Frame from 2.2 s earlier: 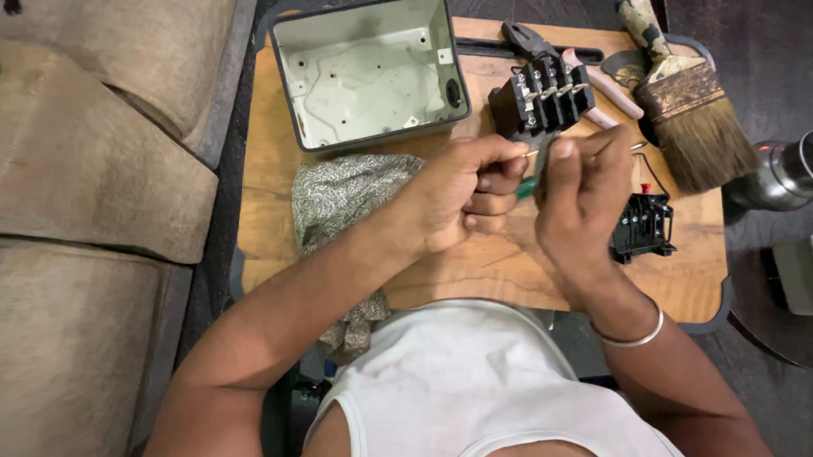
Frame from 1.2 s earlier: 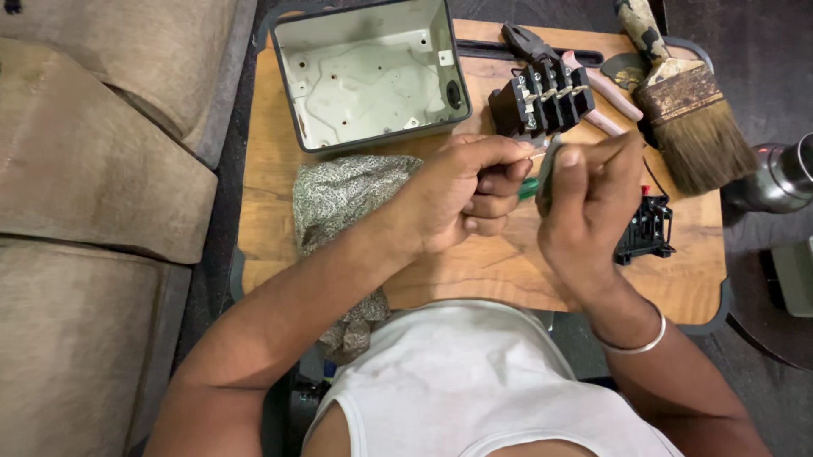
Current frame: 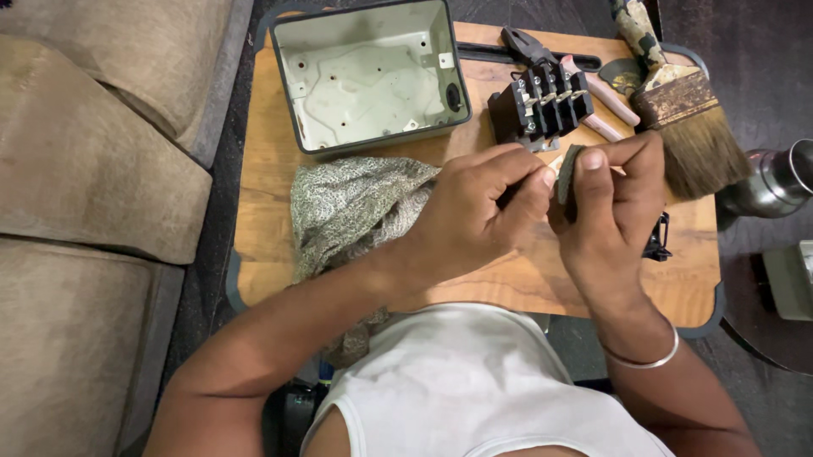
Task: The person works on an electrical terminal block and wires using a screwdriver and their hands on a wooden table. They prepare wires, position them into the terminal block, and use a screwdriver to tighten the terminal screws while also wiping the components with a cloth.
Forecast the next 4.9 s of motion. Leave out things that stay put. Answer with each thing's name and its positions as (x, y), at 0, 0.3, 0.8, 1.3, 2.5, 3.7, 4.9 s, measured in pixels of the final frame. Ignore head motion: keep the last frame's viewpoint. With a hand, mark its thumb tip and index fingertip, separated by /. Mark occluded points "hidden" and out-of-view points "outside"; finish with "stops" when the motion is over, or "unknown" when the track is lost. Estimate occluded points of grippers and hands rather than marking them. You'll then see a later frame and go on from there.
small metal contact plate: (556, 164) (558, 162) (565, 161) (558, 161) (566, 171) (570, 183) (549, 181)
dark sandpaper piece: (568, 175) (571, 175) (583, 180) (563, 185) (573, 185) (584, 198) (559, 185)
left hand: (548, 181)/(542, 184) (549, 177)/(550, 176) (555, 176)/(548, 182) (550, 177)/(545, 186) (555, 187)/(553, 185) (553, 193)/(570, 183) (543, 174)/(548, 186)
right hand: (590, 161)/(591, 181) (598, 161)/(594, 184) (613, 162)/(607, 185) (594, 171)/(589, 188) (603, 162)/(596, 181) (604, 168)/(598, 172) (576, 166)/(574, 160)

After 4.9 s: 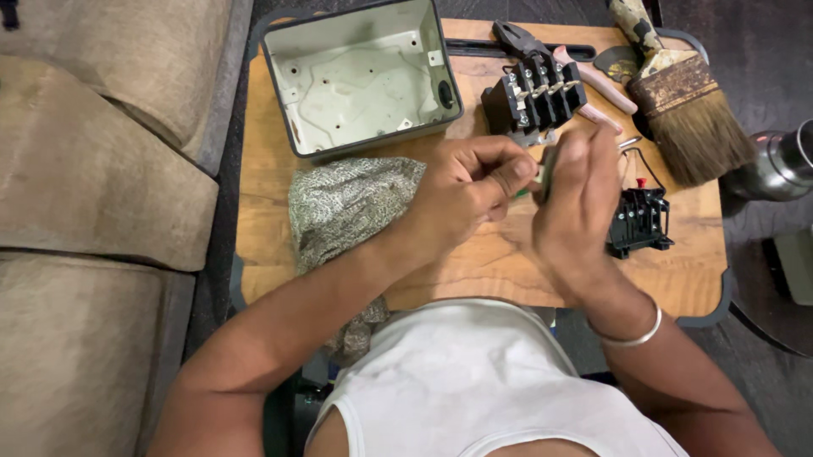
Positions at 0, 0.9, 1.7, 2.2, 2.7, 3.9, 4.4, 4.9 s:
dark sandpaper piece: (546, 175) (542, 192) (543, 201) (545, 202) (544, 205) (542, 216) stops
left hand: (530, 165)/(537, 177) (529, 159)/(526, 186) (535, 172)/(533, 193) (538, 175)/(532, 198) (530, 187)/(521, 209) (527, 199)/(521, 217) (520, 191)/(516, 214) (526, 192)/(530, 215)
right hand: (562, 154)/(561, 149) (571, 157)/(571, 180) (573, 166)/(566, 189) (578, 166)/(572, 186) (571, 173)/(575, 182) (563, 184)/(570, 186) stops

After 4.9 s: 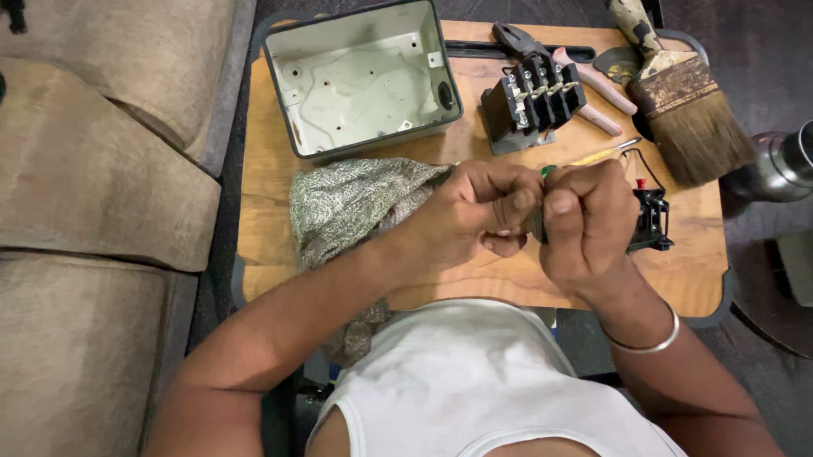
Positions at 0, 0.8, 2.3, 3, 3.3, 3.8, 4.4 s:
small metal contact plate: hidden (537, 194) (529, 159) (461, 141) (428, 182) hidden hidden
dark sandpaper piece: (537, 220) (594, 170) (567, 203) (470, 228) (501, 230) stops
grey patterned cloth: (351, 220) (351, 220) (351, 220) (351, 220) (321, 278) (346, 276) (368, 283)
left hand: (524, 192)/(529, 216) (535, 210)/(537, 182) (512, 171)/(518, 169) (447, 151)/(437, 154) (415, 190)/(412, 186) (405, 181)/(403, 180) (417, 205)/(400, 172)
right hand: (560, 187)/(565, 190) (623, 130)/(617, 158) (550, 161)/(545, 160) (481, 240)/(468, 207) (448, 195)/(434, 158) (437, 180)/(426, 153) (435, 155)/(448, 181)

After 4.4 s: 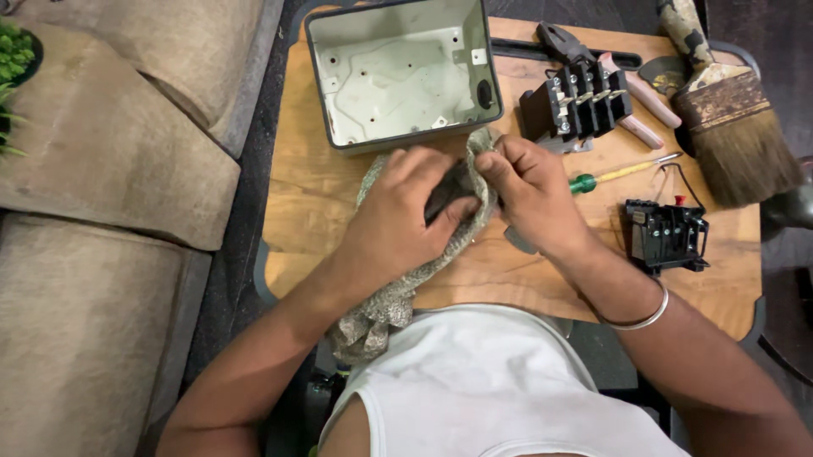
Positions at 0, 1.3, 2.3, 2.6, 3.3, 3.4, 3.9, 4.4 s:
small metal contact plate: hidden (478, 168) (603, 113) (596, 110) hidden hidden hidden hidden
grey patterned cloth: (406, 279) (415, 255) stops
left hand: (465, 204)/(449, 169) (470, 173)/(467, 174) (575, 142)/(593, 60) (580, 141)/(591, 59) (587, 144)/(595, 71) (586, 144)/(593, 72) (588, 139)/(593, 57) (366, 106)/(378, 79)
right hand: (481, 154)/(491, 182) (510, 201)/(508, 143) (624, 123)/(611, 131) (616, 119)/(608, 129) (614, 113)/(617, 129) (618, 114)/(617, 125) (658, 120)/(656, 149) (576, 190)/(586, 197)

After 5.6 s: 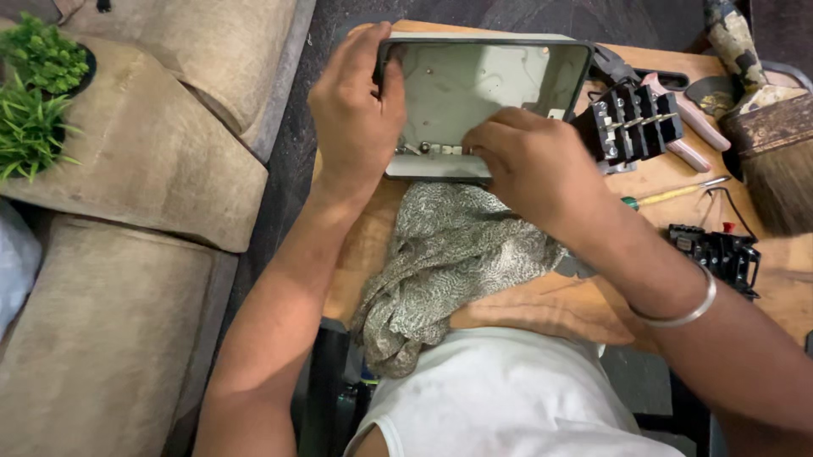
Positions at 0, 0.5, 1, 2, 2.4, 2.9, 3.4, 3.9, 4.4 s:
small metal contact plate: hidden hidden hidden hidden hidden (462, 120) (543, 130) (578, 169) (546, 221)
grey patterned cloth: (445, 264) (445, 264) (445, 264) (445, 264) (445, 264) (445, 264) (445, 264) (453, 281) (447, 276)
open grey metal box: (483, 108) (485, 107) (477, 105) (474, 101) (474, 99) (472, 96) (454, 89) (472, 90) (472, 90)
left hand: (396, 57)/(385, 24) (396, 59)/(384, 23) (394, 54)/(383, 23) (394, 50)/(382, 22) (392, 48)/(382, 19) (396, 43)/(384, 20) (385, 45)/(371, 24) (507, 259)/(499, 201) (498, 200)/(497, 210)
right hand: (483, 152)/(469, 143) (421, 103)/(430, 97) (510, 123)/(502, 122) (496, 138)/(490, 117) (497, 134)/(495, 120) (490, 131)/(487, 118) (572, 146)/(558, 148) (609, 181)/(599, 187) (567, 233)/(563, 232)

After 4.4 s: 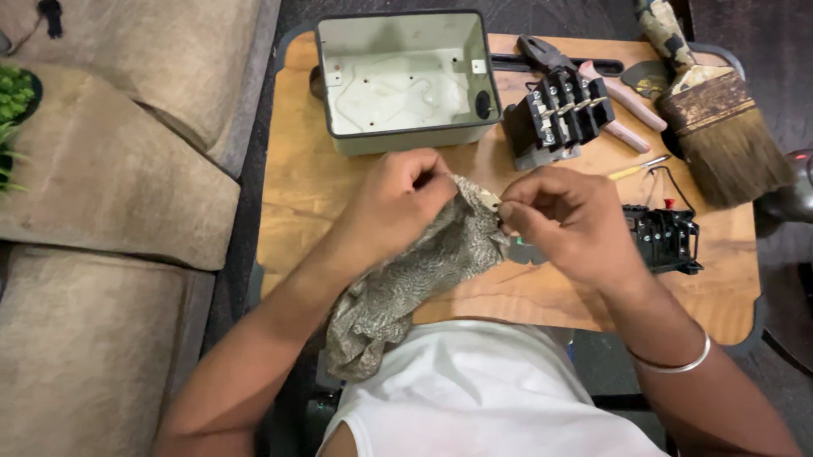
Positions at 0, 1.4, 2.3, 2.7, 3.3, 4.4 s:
small metal contact plate: (489, 202) hidden hidden (492, 206) (546, 199) (572, 160)
grey patterned cloth: (417, 272) (423, 289) (421, 281) (423, 287) (428, 295) (441, 267)
left hand: (444, 186)/(444, 196) (477, 188)/(488, 189) (480, 199)/(481, 201) (482, 208)/(485, 206) (481, 185)/(483, 161) (567, 188)/(566, 181)
right hand: (509, 211)/(505, 211) (469, 219)/(478, 176) (494, 210)/(505, 194) (492, 219)/(495, 203) (549, 200)/(561, 221) (586, 170)/(598, 155)

